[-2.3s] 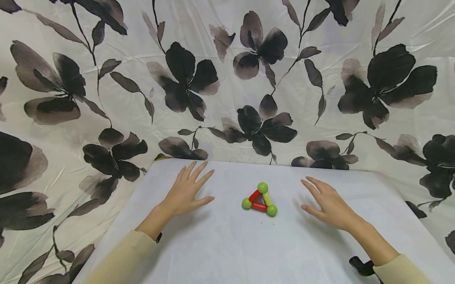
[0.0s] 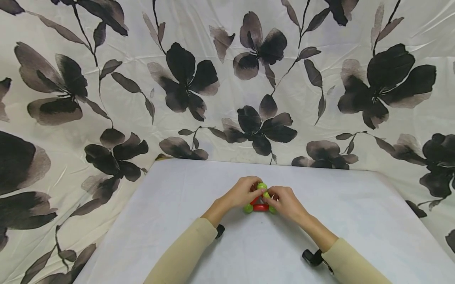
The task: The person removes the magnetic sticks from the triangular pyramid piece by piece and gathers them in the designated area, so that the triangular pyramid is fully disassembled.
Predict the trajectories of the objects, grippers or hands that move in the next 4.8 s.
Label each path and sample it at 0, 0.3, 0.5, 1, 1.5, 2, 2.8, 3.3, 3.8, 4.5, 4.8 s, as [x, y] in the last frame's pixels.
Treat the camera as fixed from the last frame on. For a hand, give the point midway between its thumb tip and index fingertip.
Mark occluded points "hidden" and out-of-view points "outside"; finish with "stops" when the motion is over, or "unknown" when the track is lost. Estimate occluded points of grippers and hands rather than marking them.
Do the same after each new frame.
green magnetic ball: [262, 187] [259, 186] [254, 184] [245, 184] [237, 187] [233, 189] [230, 194] stops
lime green magnetic stick: [267, 196] [269, 195] [272, 195] [279, 196] [282, 199] [282, 203] [284, 203] stops
blue magnetic stick: hidden hidden hidden [250, 188] [245, 189] [242, 189] [241, 191] stops
red magnetic stick: [255, 200] [254, 199] [252, 197] [247, 197] [242, 199] [241, 199] [240, 202] stops
left hand: [258, 188] [255, 186] [250, 183] [241, 183] [232, 186] [228, 188] [224, 194] stops
right hand: [257, 198] [259, 197] [262, 196] [270, 197] [275, 200] [276, 203] [277, 204] [277, 204] [276, 200] [247, 191] [237, 190]

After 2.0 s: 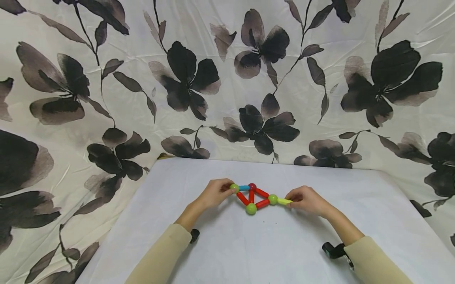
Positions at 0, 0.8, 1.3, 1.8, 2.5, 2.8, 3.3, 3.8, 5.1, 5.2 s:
green magnetic ball: [235, 189] [232, 193] [231, 195] stops
left hand: [230, 188] [226, 193] [225, 195] stops
right hand: [278, 202] [279, 203] [279, 203] [278, 199] [249, 190] [238, 189] [230, 194] [231, 195] [240, 192] [241, 194]

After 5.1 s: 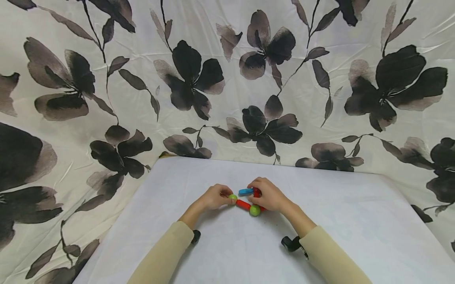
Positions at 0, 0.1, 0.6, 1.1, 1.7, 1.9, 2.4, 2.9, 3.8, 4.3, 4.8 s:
green magnetic ball: [232, 199] [233, 199] [232, 200] [233, 199] [233, 200] [232, 198] [230, 197] [230, 191] [237, 172] stops
left hand: [228, 197] [228, 197] [228, 198] [228, 198] [228, 199] [226, 197] [226, 196] [225, 190] [231, 170] [230, 171] [226, 180]
right hand: [241, 193] [241, 195] [234, 202] [232, 205] [233, 206] [233, 207] [234, 209] [235, 208] [248, 210] stops

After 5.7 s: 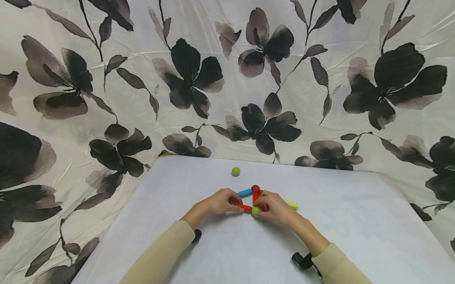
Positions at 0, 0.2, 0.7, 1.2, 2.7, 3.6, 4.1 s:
red magnetic stick: [245, 208] [245, 208] [245, 209] [243, 207] [196, 183] stops
left hand: [236, 207] [236, 208] [235, 208] [235, 207] [190, 184] [188, 184] [215, 191]
right hand: [247, 210] [247, 209] [247, 210] [247, 210] [248, 210] [248, 210] [252, 198]

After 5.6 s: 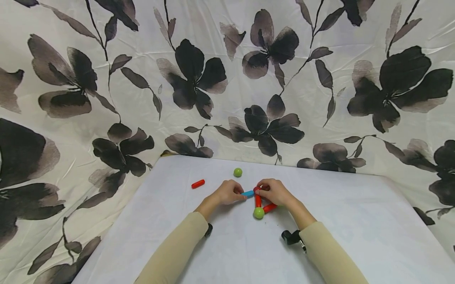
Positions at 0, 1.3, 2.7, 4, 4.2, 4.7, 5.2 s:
blue magnetic stick: [247, 194] [230, 196] [182, 183] stops
left hand: [238, 195] [222, 197] [174, 184] [235, 206] [243, 211] [249, 211] [249, 210]
right hand: [249, 189] [249, 189] [249, 189] [259, 207] [258, 209] stops

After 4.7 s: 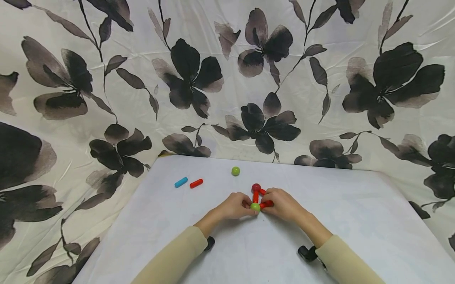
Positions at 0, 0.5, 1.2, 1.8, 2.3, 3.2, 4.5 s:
green magnetic ball: [255, 208] [253, 207] [247, 205] [244, 203] [244, 202] [245, 203] [243, 207]
left hand: [248, 209] [247, 208] [242, 206] [239, 202] [239, 202] [239, 202] [238, 206]
right hand: [254, 207] [253, 208] [254, 210] [255, 210] [250, 200] [243, 199] [245, 199]

